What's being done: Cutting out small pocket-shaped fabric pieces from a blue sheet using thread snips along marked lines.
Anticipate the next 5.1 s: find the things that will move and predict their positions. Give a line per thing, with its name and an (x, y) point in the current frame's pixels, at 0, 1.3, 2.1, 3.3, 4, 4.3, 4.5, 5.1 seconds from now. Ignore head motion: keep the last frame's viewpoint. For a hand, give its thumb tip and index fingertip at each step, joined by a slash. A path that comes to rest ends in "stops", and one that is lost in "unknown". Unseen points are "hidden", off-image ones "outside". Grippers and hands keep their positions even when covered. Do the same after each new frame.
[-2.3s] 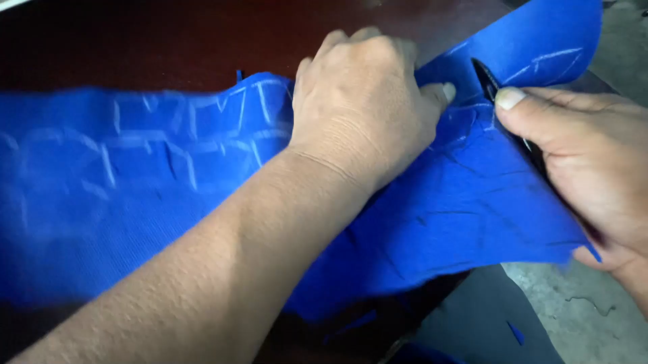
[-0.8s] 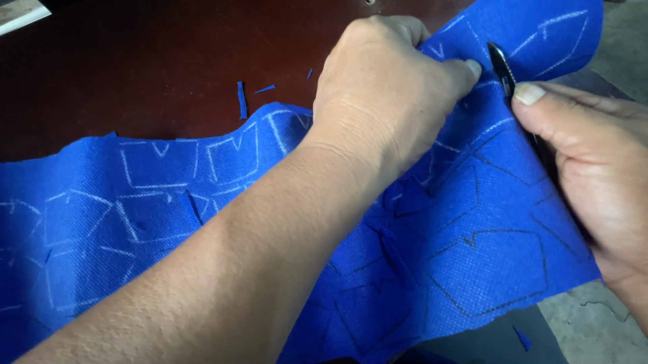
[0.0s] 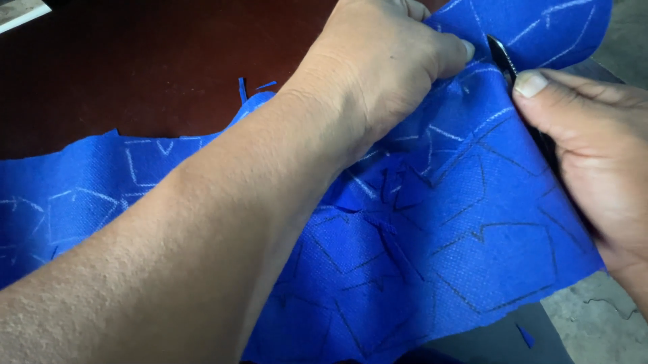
black thread snips: (529, 113) (519, 118) (508, 68) (517, 80) (539, 99) (542, 119) (479, 127) (608, 126)
large blue marked fabric sheet: (314, 243) (323, 240) (327, 252) (315, 280) (321, 256) (299, 247) (276, 251) (243, 260)
small blue marked fabric strip: (557, 30) (557, 30) (557, 30) (573, 53) (572, 59) (572, 59) (455, 100) (546, 89)
left hand: (460, 70)/(434, 62) (450, 69)/(439, 86) (465, 63)/(432, 85) (494, 110)/(464, 118) (454, 108)/(473, 58) (387, 79)/(420, 43) (343, 140)/(346, 137) (428, 119)/(409, 112)
right hand: (513, 81)/(486, 97) (505, 75)/(472, 75) (513, 70)/(483, 79) (513, 85)/(506, 102) (569, 102)/(498, 111) (482, 135)/(505, 83) (462, 136)/(463, 110) (594, 17)/(582, 72)

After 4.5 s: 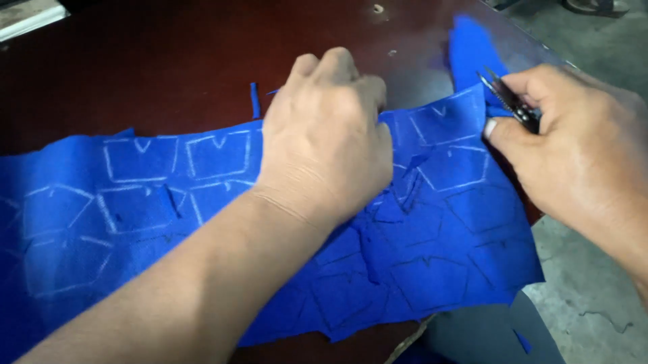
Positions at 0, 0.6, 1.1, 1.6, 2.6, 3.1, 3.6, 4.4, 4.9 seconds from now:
black thread snips: (516, 106) outside outside outside (509, 242) (547, 231) (393, 224) (347, 281) (392, 267)
large blue marked fabric sheet: (294, 233) (252, 234) (240, 206) (179, 255) (45, 249) (46, 255) stops
small blue marked fabric strip: (478, 66) (563, 13) outside (556, 106) (278, 233) outside outside outside (87, 363)
left hand: (361, 121)/(365, 119) (448, 90)/(426, 83) (406, 141)/(389, 137) (312, 162)/(293, 95) (287, 196)/(266, 216) (178, 192)/(222, 180) (232, 220)/(202, 223) (240, 200)/(185, 219) (248, 244)/(191, 264)
right hand: (496, 117)/(498, 89) outside/(631, 12) outside outside (484, 185)/(500, 194) (502, 199)/(501, 175) (357, 219)/(351, 187) (288, 263)/(314, 230) (326, 247)/(348, 227)

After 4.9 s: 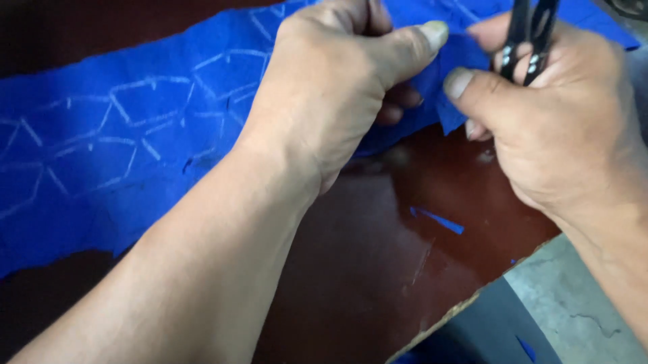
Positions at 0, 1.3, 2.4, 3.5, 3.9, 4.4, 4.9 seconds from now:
black thread snips: (526, 51) (537, 36) (579, 29) (559, 42) (542, 31) outside outside
small blue marked fabric strip: (440, 61) (422, 32) outside (421, 14) (434, 1) (409, 12) outside
left hand: (442, 28)/(395, 61) (419, 66)/(431, 43) outside outside/(369, 21) (424, 11)/(388, 50) (388, 44)/(367, 40) outside
right hand: (444, 77)/(468, 45) (506, 6)/(470, 1) outside outside/(514, 1) (485, 21)/(517, 11) outside outside

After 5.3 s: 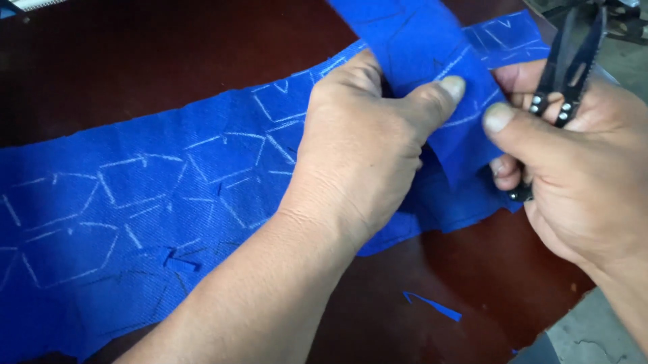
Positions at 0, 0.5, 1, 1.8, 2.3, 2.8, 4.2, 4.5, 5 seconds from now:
black thread snips: (555, 103) (549, 96) (557, 88) (516, 111) (503, 126) (504, 132) (528, 125) (527, 137) (524, 137)
small blue marked fabric strip: (430, 66) (429, 68) (457, 136) (432, 143) (433, 154) (434, 176) (449, 168) (468, 160) (459, 143)
left hand: (456, 78)/(434, 91) (449, 43)/(430, 61) (435, 67)/(425, 83) (427, 75)/(422, 91) (428, 68)/(405, 103) (428, 99)/(424, 96) (427, 96)/(436, 105) (463, 67)/(461, 80) (462, 61)/(449, 90)
right hand: (487, 110)/(484, 86) (485, 106)/(479, 88) (584, 34)/(481, 73) (517, 41)/(477, 59) (504, 73)/(481, 114) (511, 82)/(479, 107) (540, 70)/(486, 95) (523, 73)/(531, 134) (528, 82)/(502, 130)

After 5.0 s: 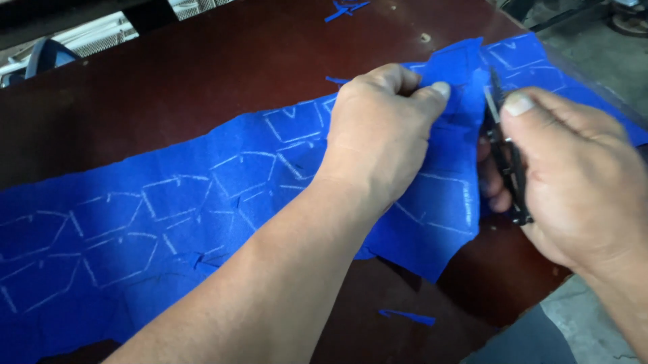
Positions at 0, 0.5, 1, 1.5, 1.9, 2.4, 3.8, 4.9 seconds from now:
black thread snips: (506, 150) (511, 142) (583, 137) (552, 130) (529, 87) (513, 107) (512, 154) (509, 150)
small blue marked fabric strip: (446, 157) (439, 168) (513, 106) (504, 82) (493, 42) (397, 64) (381, 60) (381, 56)
left hand: (444, 86)/(433, 112) (447, 95)/(421, 117) (385, 79)/(392, 58) (508, 103)/(430, 167) (508, 114)/(486, 161) (482, 36)/(479, 109) (425, 73)/(417, 90) (424, 74)/(420, 90)
right hand: (506, 101)/(487, 144) (516, 100)/(485, 135) (595, 59)/(603, 77) (559, 59)/(571, 72) (511, 13)/(516, 66) (465, 97)/(480, 89) (506, 95)/(468, 114) (504, 97)/(466, 127)

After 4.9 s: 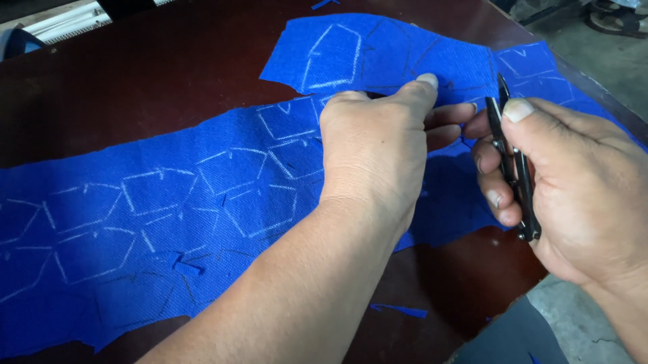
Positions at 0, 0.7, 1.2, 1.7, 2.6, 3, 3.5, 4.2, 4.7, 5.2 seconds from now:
black thread snips: (514, 160) (517, 158) (520, 156) (520, 156) (520, 158) (520, 160) (522, 158) (522, 156) (527, 153) (527, 151)
small blue marked fabric strip: (385, 56) (392, 60) (391, 65) (391, 61) (392, 61) (394, 58) (399, 55) (402, 59) (406, 58) (401, 60)
left hand: (430, 76)/(424, 93) (436, 79)/(435, 95) (442, 80)/(436, 101) (446, 81)/(455, 104) (448, 84)/(466, 112) (452, 85)/(470, 105) (452, 90)/(473, 113) (449, 91)/(471, 111) (457, 93)/(476, 116) (447, 92)/(466, 110)
right hand: (512, 105)/(471, 135) (507, 104)/(468, 129) (513, 99)/(482, 126) (511, 100)/(476, 124) (510, 100)/(471, 123) (507, 102)/(468, 127) (511, 100)/(489, 132) (512, 98)/(477, 129) (516, 93)/(495, 128) (523, 92)/(518, 124)

